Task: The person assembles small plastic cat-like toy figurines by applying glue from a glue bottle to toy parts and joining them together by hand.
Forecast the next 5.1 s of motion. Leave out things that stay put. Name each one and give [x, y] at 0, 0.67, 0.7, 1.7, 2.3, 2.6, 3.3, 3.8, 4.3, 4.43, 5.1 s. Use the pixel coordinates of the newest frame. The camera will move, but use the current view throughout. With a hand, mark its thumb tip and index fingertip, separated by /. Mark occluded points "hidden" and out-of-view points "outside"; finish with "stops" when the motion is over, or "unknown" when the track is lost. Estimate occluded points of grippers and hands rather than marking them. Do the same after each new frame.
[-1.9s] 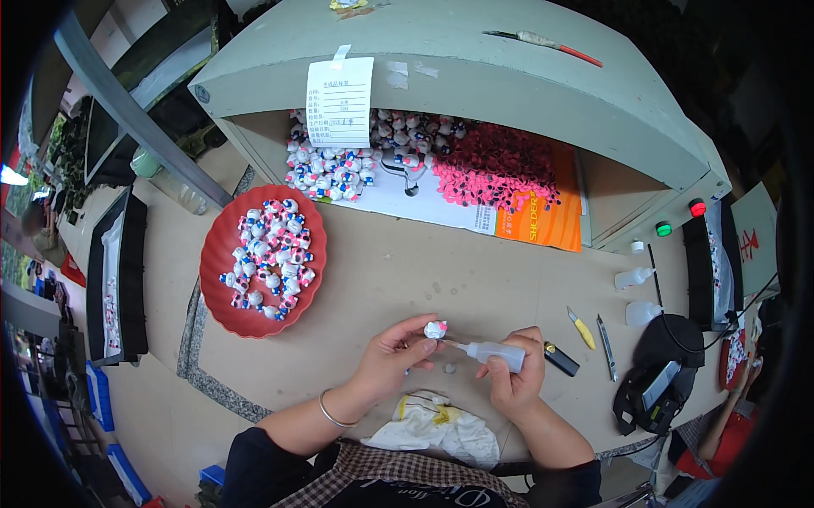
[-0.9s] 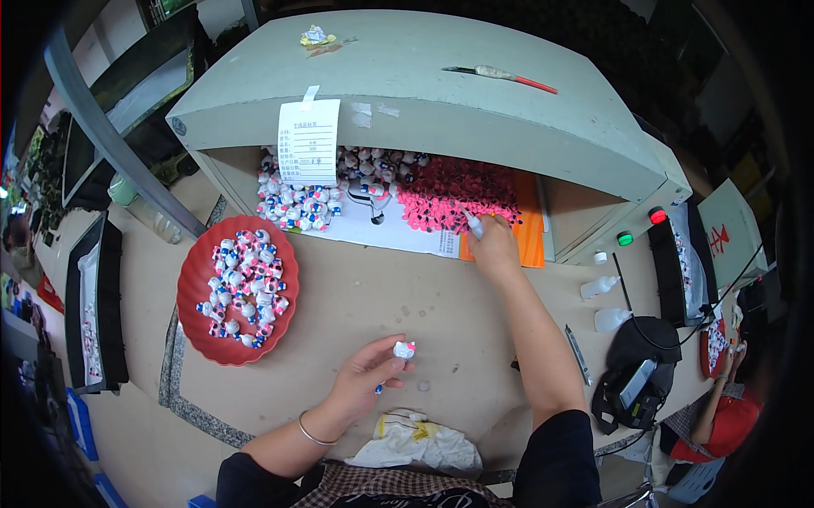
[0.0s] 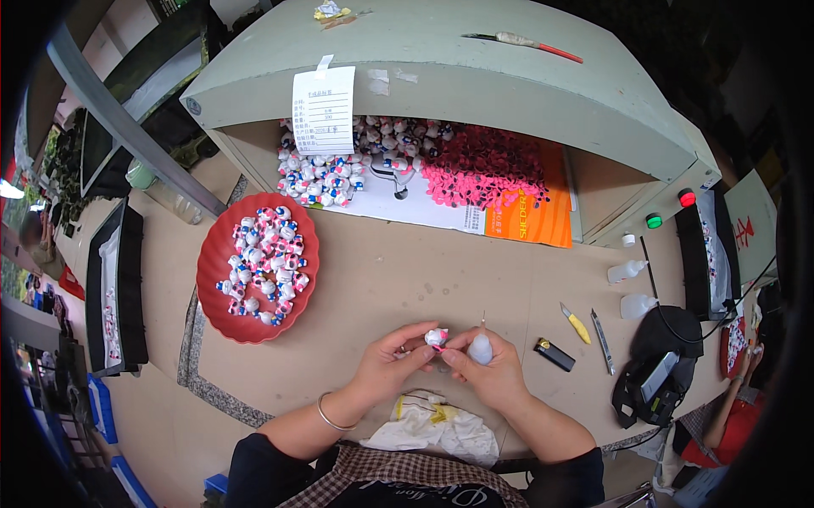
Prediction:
small translucent glue bottle: [481, 348] [474, 346] [474, 345] [481, 324] [476, 340] [519, 341] [490, 351] stops
white cat figurine: hidden hidden hidden [348, 328] [424, 336] [426, 332] stops
left hand: [431, 353]/[435, 323] [428, 350]/[438, 327] [428, 350]/[438, 327] [331, 293]/[349, 289] [419, 339]/[428, 320] stops
right hand: [446, 351]/[451, 347] [443, 350]/[443, 336] [443, 351]/[444, 337] [467, 333]/[473, 312] [462, 348]/[470, 324] [509, 349]/[515, 331] [486, 356]/[494, 340] stops

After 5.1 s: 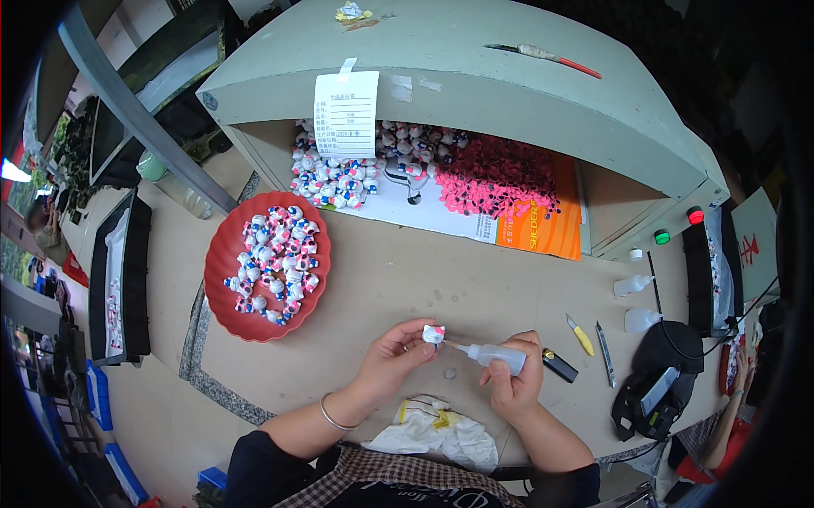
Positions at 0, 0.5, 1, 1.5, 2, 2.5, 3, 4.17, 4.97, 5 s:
small translucent glue bottle: [499, 357] [491, 360] [516, 341] [516, 229] [532, 306] [502, 341] [494, 337] [481, 357] [478, 340] [477, 340]
white cat figurine: [434, 334] [434, 336] [431, 334] [431, 334] [431, 335] [450, 357] [457, 367] [444, 347] hidden hidden
tiny pink and black toy part: hidden hidden hidden hidden [489, 308] [462, 341] [463, 336] [447, 352] hidden hidden
left hand: [428, 347]/[432, 321] [432, 352]/[434, 323] [431, 351]/[433, 321] [426, 349]/[430, 320] [427, 351]/[431, 323] [443, 373]/[455, 346] [446, 377]/[463, 353] [434, 355]/[442, 333] [326, 267]/[337, 251] [346, 261]/[350, 240]
right hand: [495, 360]/[503, 348] [482, 363]/[494, 350] [512, 344]/[522, 332] [517, 229]/[520, 220] [499, 309]/[501, 305] [470, 342]/[473, 337] [467, 342]/[468, 338] [453, 357]/[456, 341] [457, 341]/[464, 319] [457, 340]/[466, 316]

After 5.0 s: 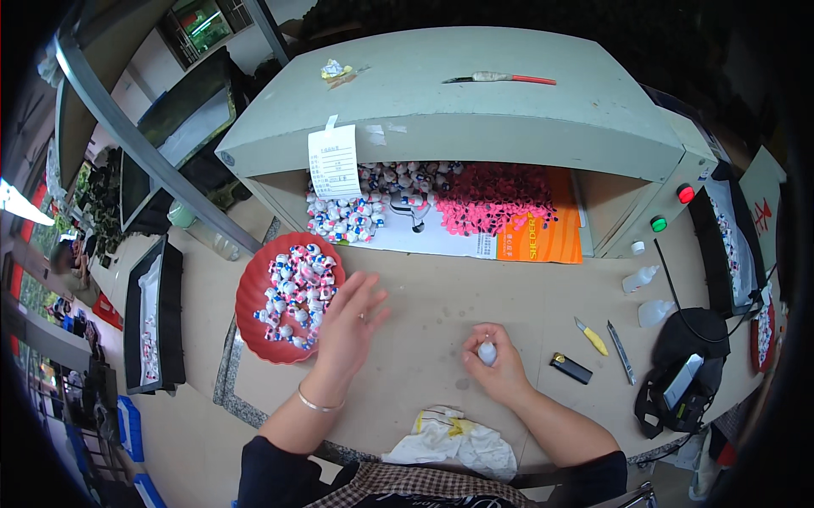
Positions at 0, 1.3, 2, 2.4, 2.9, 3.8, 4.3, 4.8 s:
small translucent glue bottle: [487, 352] [484, 337] [497, 311] [508, 311] [552, 323] [497, 361] stops
left hand: [355, 287]/[360, 270] [411, 171]/[407, 165] [449, 327]/[451, 294] [415, 327]/[418, 305] [434, 358]/[435, 332] stops
right hand: [467, 353]/[474, 330] [467, 343]/[470, 323] [483, 316]/[496, 291] [493, 316]/[504, 294] [539, 329]/[545, 307] [496, 365]/[501, 350] stops

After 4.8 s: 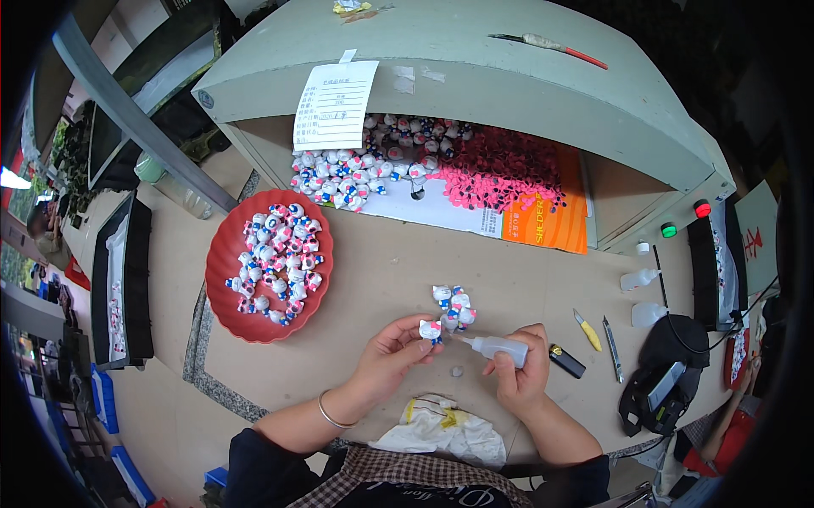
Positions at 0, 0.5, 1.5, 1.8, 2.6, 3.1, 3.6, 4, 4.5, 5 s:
small translucent glue bottle: [502, 349] [505, 350] [501, 353] [496, 355] [540, 372] [494, 399] [470, 413] [552, 296] [541, 188] [515, 234]
white cat figurine: [430, 330] [432, 331] [436, 335] [437, 335] [431, 332] [438, 343] stops
white rag with yellow stains: [440, 429] [440, 429] [440, 429] [440, 429] [440, 429] [429, 411] [423, 416] [432, 424] stops
right hand: [501, 353]/[509, 341] [503, 355]/[510, 341] [499, 357]/[506, 344] [494, 359]/[502, 345] [507, 375]/[516, 354] [476, 392]/[470, 366] [463, 407]/[452, 387] [535, 301]/[537, 289] [546, 194]/[539, 177] [517, 235]/[515, 224]

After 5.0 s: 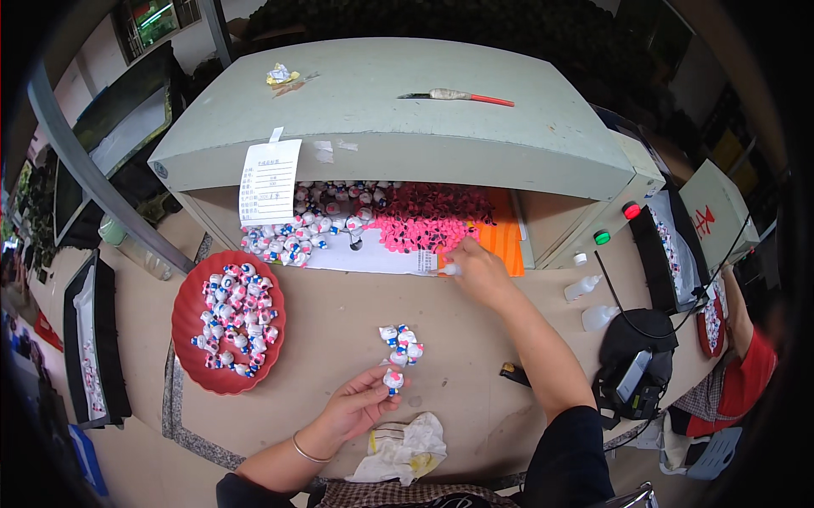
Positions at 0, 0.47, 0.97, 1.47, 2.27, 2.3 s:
small translucent glue bottle: [453, 269] [485, 330] [442, 383] [436, 375] [427, 380] [427, 380]
tiny pink and black toy part: hidden [445, 334] [403, 389] [401, 381] stops
right hand: [455, 270]/[452, 259] [455, 337]/[453, 332] [411, 391]/[414, 387] [407, 380]/[409, 372] [401, 388]/[409, 381] [401, 388]/[409, 381]

